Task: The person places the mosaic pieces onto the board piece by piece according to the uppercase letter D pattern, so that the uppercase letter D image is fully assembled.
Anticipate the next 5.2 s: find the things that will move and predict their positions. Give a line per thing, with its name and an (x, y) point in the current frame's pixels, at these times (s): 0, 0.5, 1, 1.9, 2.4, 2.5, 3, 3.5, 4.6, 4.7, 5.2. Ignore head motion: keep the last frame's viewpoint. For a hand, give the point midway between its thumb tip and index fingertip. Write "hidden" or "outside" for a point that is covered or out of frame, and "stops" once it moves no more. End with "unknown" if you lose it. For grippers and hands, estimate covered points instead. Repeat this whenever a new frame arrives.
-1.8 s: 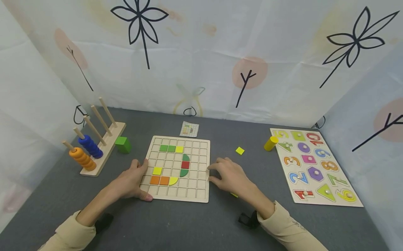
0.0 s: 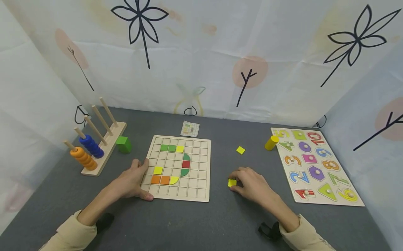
yellow square mosaic tile: (232, 183) (227, 182) (216, 178) (194, 174) (179, 170) (176, 170) (162, 166) (160, 164) stops
right hand: (229, 186) (224, 185) (213, 182) (190, 178) (174, 174) (171, 173) (157, 169) (157, 166) (160, 162) (160, 162) (170, 154)

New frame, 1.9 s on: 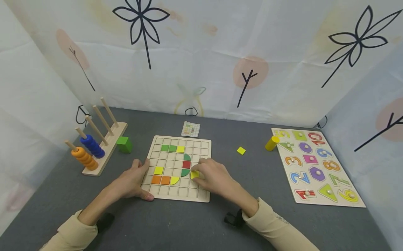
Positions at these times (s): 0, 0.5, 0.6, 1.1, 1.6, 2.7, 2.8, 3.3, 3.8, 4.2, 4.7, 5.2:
yellow square mosaic tile: (195, 174) (180, 170) (177, 170) (163, 167) (160, 164) stops
right hand: (191, 178) (175, 174) (172, 173) (157, 169) (157, 166) (161, 163) (161, 162) (171, 154) (201, 144) (223, 144) (238, 153) (239, 151)

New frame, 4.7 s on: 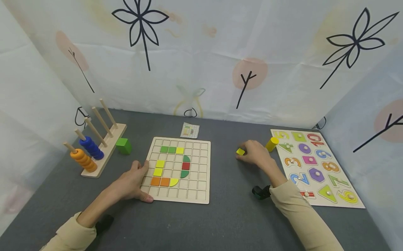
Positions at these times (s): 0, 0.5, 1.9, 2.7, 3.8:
yellow square mosaic tile: (241, 151) (240, 152) (172, 156) (161, 157) (162, 156)
right hand: (237, 154) (238, 152) (170, 157) (160, 157) (162, 155)

